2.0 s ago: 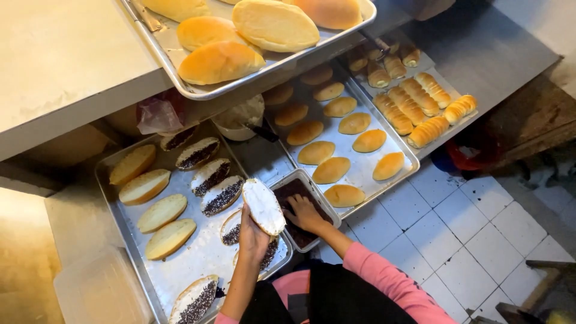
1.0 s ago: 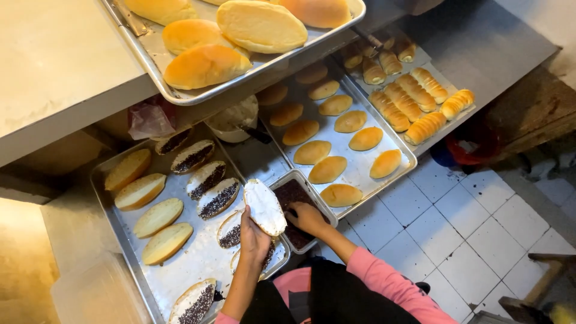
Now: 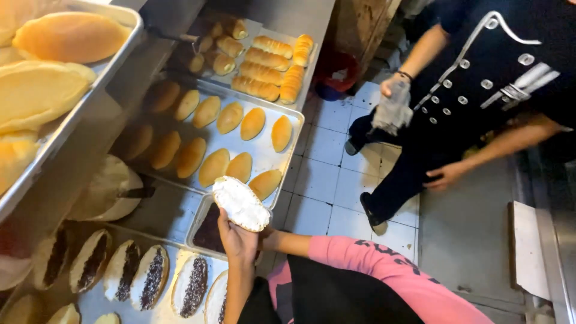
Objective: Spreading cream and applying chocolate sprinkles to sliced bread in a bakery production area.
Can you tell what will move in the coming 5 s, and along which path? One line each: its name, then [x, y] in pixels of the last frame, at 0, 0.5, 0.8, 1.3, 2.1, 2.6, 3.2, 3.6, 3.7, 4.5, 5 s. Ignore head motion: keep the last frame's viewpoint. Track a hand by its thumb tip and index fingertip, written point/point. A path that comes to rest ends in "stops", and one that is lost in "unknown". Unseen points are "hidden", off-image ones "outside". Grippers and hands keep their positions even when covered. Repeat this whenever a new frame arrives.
cream-covered bread half: [241, 203] [230, 207] [229, 209] [233, 208] [254, 199] [251, 205] [251, 204] [250, 204] [250, 204] [250, 207] [246, 210]
left hand: [222, 210]/[232, 193] [211, 216]/[221, 199] [208, 217]/[218, 199] [212, 214]/[223, 196] [233, 204]/[245, 189] [231, 209]/[243, 195] [230, 209]/[243, 194] [226, 212]/[240, 194] [227, 213]/[241, 195] stops
right hand: [243, 241]/[236, 223] [240, 256]/[230, 234] [231, 250]/[218, 229] [236, 242]/[225, 226] [245, 255]/[231, 237] [303, 248]/[290, 229] [255, 242]/[245, 229] [255, 243]/[245, 233] [255, 242]/[245, 232] [255, 238]/[247, 231] [251, 245]/[239, 233]

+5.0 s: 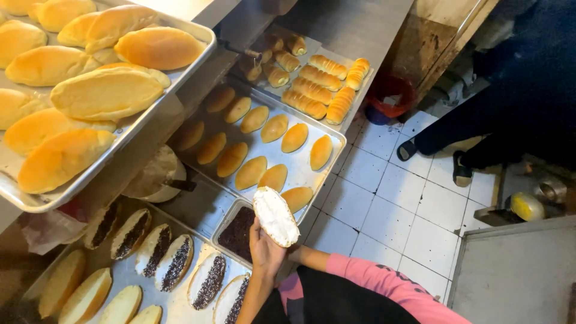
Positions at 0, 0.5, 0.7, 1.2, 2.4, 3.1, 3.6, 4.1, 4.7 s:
cream-covered bread half: [275, 217] [275, 217] [277, 217] [278, 216] [269, 228] [268, 247] [268, 255] stops
left hand: [256, 219]/[270, 204] [256, 220]/[270, 206] [256, 220]/[270, 207] [258, 220]/[269, 207] [250, 230]/[265, 215] [246, 250]/[261, 231] [247, 259]/[261, 241] stops
right hand: [272, 254]/[263, 240] [303, 250]/[292, 232] [310, 257]/[299, 237] [320, 266]/[310, 242] [266, 241]/[258, 224] [257, 211]/[259, 209] [259, 207]/[259, 207] stops

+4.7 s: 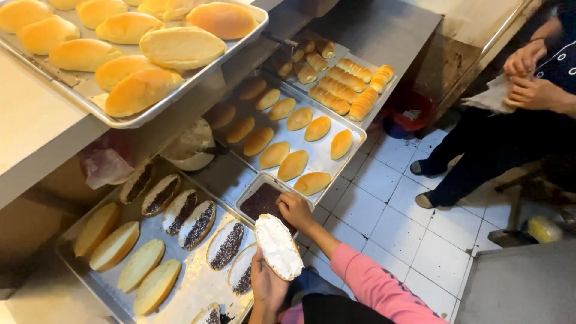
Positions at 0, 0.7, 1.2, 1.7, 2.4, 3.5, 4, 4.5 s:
cream-covered bread half: [279, 248] [290, 240] [287, 232] [347, 184] [430, 117] [267, 241] [374, 311] [359, 309]
left hand: [259, 248]/[273, 233] [272, 240]/[287, 228] [268, 233]/[283, 221] [329, 177]/[345, 170] [412, 107]/[431, 93] [241, 247]/[265, 223] [345, 308]/[361, 276] [337, 305]/[352, 278]
right hand: [279, 201]/[279, 201] [278, 203]/[279, 203] [278, 212]/[276, 204] [293, 240]/[293, 239] outside [345, 230]/[342, 224] unknown

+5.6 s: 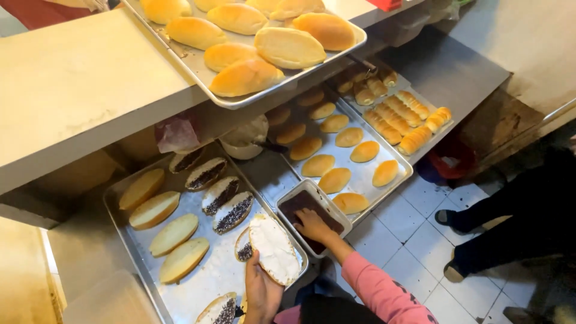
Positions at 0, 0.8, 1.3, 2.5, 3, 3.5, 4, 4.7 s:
cream-covered bread half: [275, 249] [279, 208] [298, 209] [326, 204] [303, 206] [314, 176] [269, 204] [274, 210]
left hand: [256, 252]/[271, 236] [263, 210]/[273, 198] [283, 207]/[295, 197] [311, 197]/[323, 193] [287, 201]/[301, 194] [301, 168]/[313, 160] [253, 205]/[262, 193] [258, 210]/[267, 199]
right hand: [294, 226]/[294, 212] [293, 218]/[292, 214] [297, 220]/[294, 205] [298, 233]/[296, 217] [288, 226]/[281, 211] [282, 239]/[275, 226] [285, 211]/[283, 209] [297, 215]/[298, 213]

